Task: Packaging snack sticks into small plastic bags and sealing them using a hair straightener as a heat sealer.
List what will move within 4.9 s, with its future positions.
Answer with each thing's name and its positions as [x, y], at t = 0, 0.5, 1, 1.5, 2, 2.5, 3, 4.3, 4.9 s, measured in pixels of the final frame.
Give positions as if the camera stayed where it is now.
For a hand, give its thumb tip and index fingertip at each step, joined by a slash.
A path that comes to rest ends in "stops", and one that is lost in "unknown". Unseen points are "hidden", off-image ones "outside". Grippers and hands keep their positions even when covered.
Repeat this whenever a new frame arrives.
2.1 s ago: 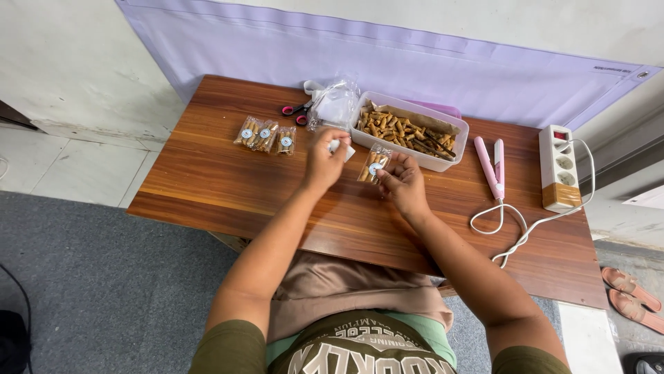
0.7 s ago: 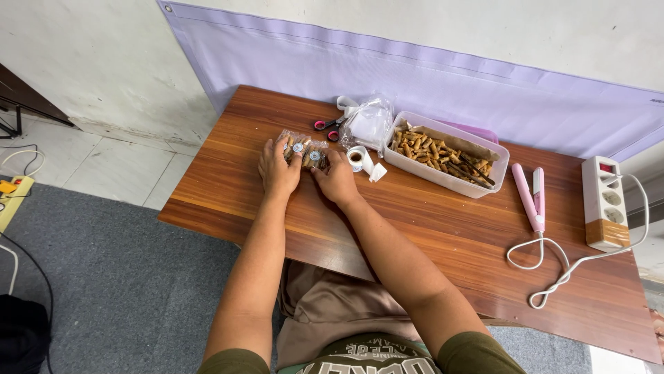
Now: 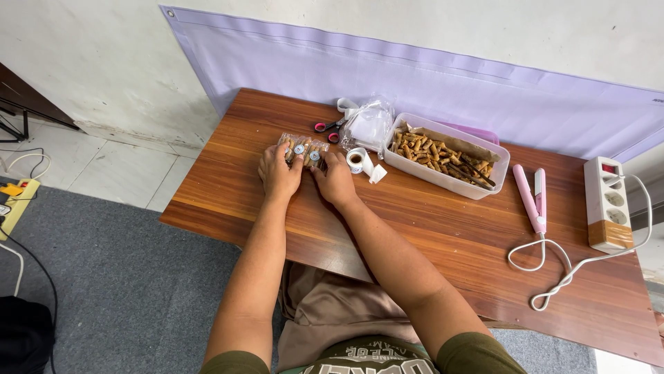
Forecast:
labeled snack packet: [314, 156] [315, 157] [317, 159] [331, 151] [315, 154] stops
small clear plastic bag: hidden hidden hidden hidden hidden hidden [355, 136] [406, 163] [408, 164]
white backing paper strip: hidden hidden hidden hidden hidden hidden hidden [359, 107] [384, 159]
left hand: [301, 158]/[288, 145] [296, 154]/[287, 142] [270, 152]/[259, 147] [333, 159]/[335, 149] [399, 153]/[401, 144] [350, 145]/[354, 136] [343, 142]/[344, 131] [404, 163]/[396, 148] [377, 148]/[378, 143]
right hand: [314, 169]/[321, 155] [312, 173]/[325, 151] [325, 203]/[329, 182] [400, 202]/[401, 196] [413, 187]/[412, 187] [373, 167]/[367, 154] [362, 146]/[360, 137] [418, 176]/[429, 169] [426, 176]/[428, 172]

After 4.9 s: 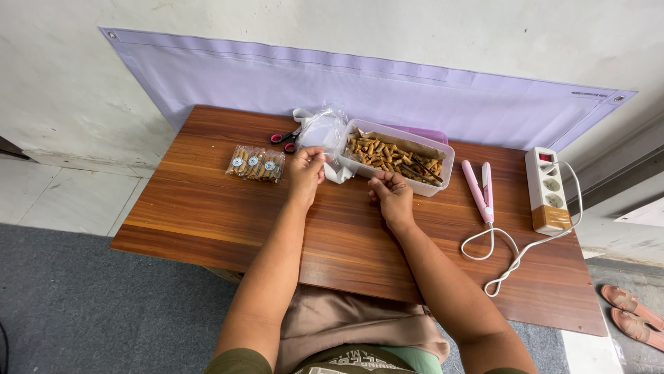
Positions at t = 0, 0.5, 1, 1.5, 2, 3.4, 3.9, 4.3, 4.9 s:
small clear plastic bag: [355, 169] [361, 189] [358, 191] [357, 191] [360, 191] [364, 194] [365, 201] [370, 190] [366, 191]
white backing paper strip: [332, 166] [333, 158] [329, 162] [316, 156] [313, 121] [314, 120] [314, 120] [314, 120] hidden
left hand: [323, 156]/[323, 151] [320, 153]/[323, 151] [307, 144]/[285, 133] [294, 145]/[294, 133] [325, 140]/[328, 126] [371, 185]/[367, 184] [378, 197]/[372, 195] [371, 187]/[370, 184] [367, 185]/[368, 184]
right hand: [373, 179]/[375, 175] [368, 181]/[367, 181] [363, 183]/[363, 183] [364, 184]/[364, 183] [366, 185]/[365, 183] [373, 183]/[375, 174] [374, 193]/[377, 187] [383, 181]/[386, 175] [383, 183]/[386, 177]

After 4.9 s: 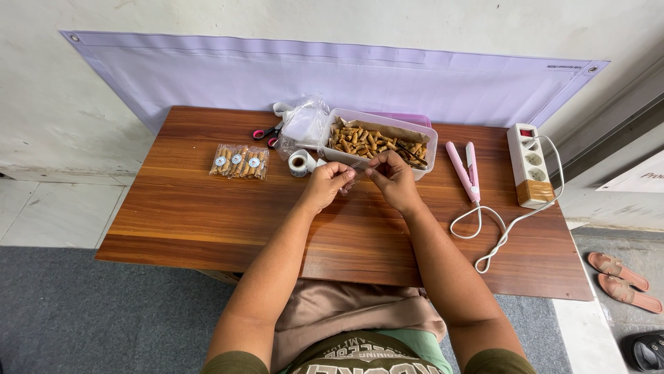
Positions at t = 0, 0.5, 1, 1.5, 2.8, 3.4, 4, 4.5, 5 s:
small clear plastic bag: [353, 180] [356, 175] [356, 172] [353, 175] [329, 162] stops
small metal tongs: [410, 157] [410, 157] [410, 157] [410, 157] [404, 148] [400, 139] [381, 139] [381, 138] [376, 141]
left hand: [353, 173]/[355, 173] [354, 174]/[356, 172] [352, 167]/[355, 165] [349, 166]/[351, 166] [330, 151]/[333, 156] [330, 151]/[333, 157] [331, 153]/[334, 158] [334, 158]/[332, 156] [333, 158]/[330, 155]
right hand: [369, 170]/[371, 164] [362, 177]/[364, 172] [365, 170]/[366, 166] [361, 171]/[359, 174] [420, 156]/[416, 146] [407, 147]/[406, 137] [393, 146]/[393, 140] stops

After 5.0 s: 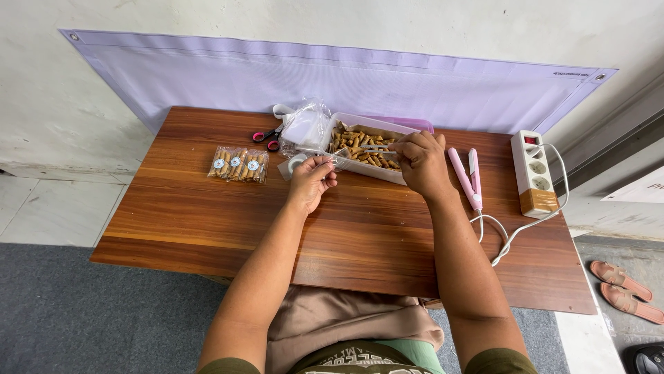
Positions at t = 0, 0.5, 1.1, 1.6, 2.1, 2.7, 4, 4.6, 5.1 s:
small metal tongs: [378, 150] [375, 152] [375, 153] [370, 156] [363, 161] [381, 160] [397, 166] [412, 147] [407, 151]
right hand: [392, 154]/[392, 151] [389, 155]/[390, 155] [388, 156]/[389, 154] [386, 157]/[388, 158] [373, 166]/[375, 162] [377, 167]/[378, 159] [403, 169]/[400, 166] [422, 157]/[421, 149] [418, 156]/[417, 150]

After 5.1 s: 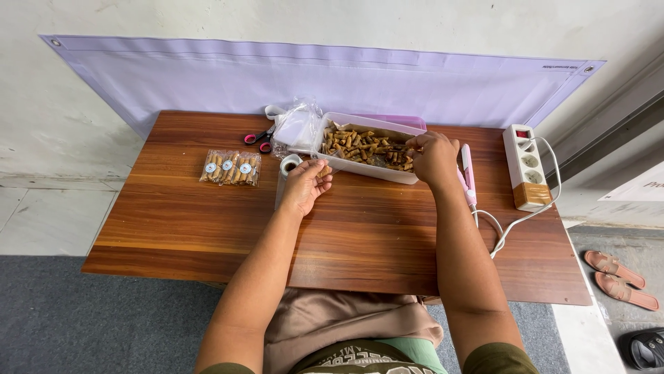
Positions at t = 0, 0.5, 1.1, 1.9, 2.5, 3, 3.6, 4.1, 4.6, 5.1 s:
small metal tongs: [399, 149] [377, 153] [355, 163] [372, 154] [398, 153] [398, 144] [399, 151] [391, 156] [397, 144] [394, 156]
right hand: [411, 154]/[410, 148] [381, 160]/[381, 148] [371, 166]/[370, 158] [379, 160]/[377, 152] [410, 157]/[410, 151] [408, 153]/[409, 146] [409, 156]/[408, 150] [399, 161]/[397, 155] [411, 153]/[410, 146] [402, 158]/[400, 153]

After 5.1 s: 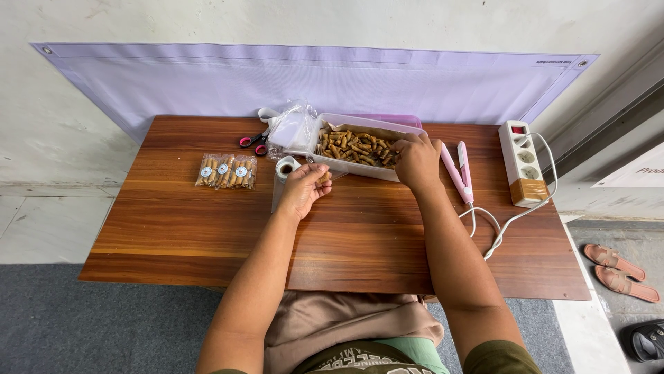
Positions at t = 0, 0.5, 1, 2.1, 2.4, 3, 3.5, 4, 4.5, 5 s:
small metal tongs: [389, 156] [400, 147] [388, 149] [392, 153] [402, 153] [392, 149] [368, 149] [357, 156] [356, 157] [353, 164]
right hand: [397, 157]/[395, 152] [411, 153]/[411, 148] [404, 156]/[404, 149] [403, 156]/[402, 152] [409, 157]/[408, 152] [404, 154]/[405, 146] [380, 155]/[380, 148] [368, 160]/[370, 155] stops

